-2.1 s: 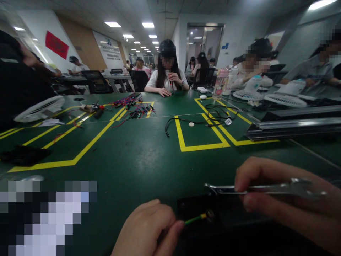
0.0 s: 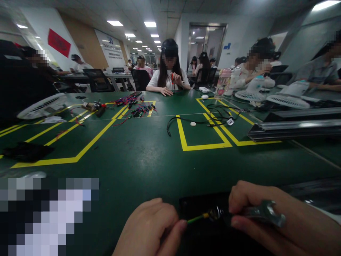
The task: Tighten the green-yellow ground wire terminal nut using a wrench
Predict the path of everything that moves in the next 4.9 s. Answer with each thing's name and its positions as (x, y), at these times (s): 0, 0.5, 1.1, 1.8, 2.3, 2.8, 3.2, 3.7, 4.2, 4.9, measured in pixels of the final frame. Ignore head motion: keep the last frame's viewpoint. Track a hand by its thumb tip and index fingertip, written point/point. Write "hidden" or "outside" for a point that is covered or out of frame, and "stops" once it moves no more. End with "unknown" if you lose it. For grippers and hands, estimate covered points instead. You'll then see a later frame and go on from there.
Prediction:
silver open-end wrench: (248, 212) (247, 215) (249, 217) (252, 212) (249, 217) (248, 211) (253, 196) (250, 214) (247, 215) (256, 196)
right hand: (228, 211)/(235, 221) (228, 213)/(234, 226) (235, 221)/(237, 234) (234, 214)/(243, 230) (231, 216)/(236, 230) (232, 212)/(235, 228) (235, 204)/(243, 214) (233, 217)/(238, 227) (230, 215)/(234, 227) (230, 202)/(244, 213)

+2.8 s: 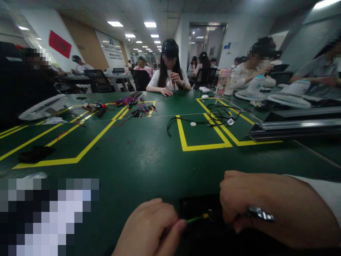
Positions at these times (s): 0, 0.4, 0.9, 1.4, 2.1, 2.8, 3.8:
silver open-end wrench: (247, 212) (252, 197) (249, 215) (247, 216) (255, 197) (248, 215) (251, 211)
right hand: (231, 213)/(235, 229) (234, 205)/(243, 215) (232, 218)/(237, 228) (229, 216)/(233, 228) (229, 203)/(243, 214) (227, 215)/(235, 230) (231, 208)/(243, 227)

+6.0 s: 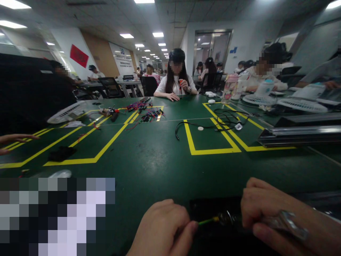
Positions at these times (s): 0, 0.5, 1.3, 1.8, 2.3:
silver open-end wrench: (265, 222) (258, 223) (262, 203) (260, 212) (258, 219)
right hand: (243, 221)/(248, 235) (233, 220)/(241, 236) (243, 219)/(244, 223) unknown

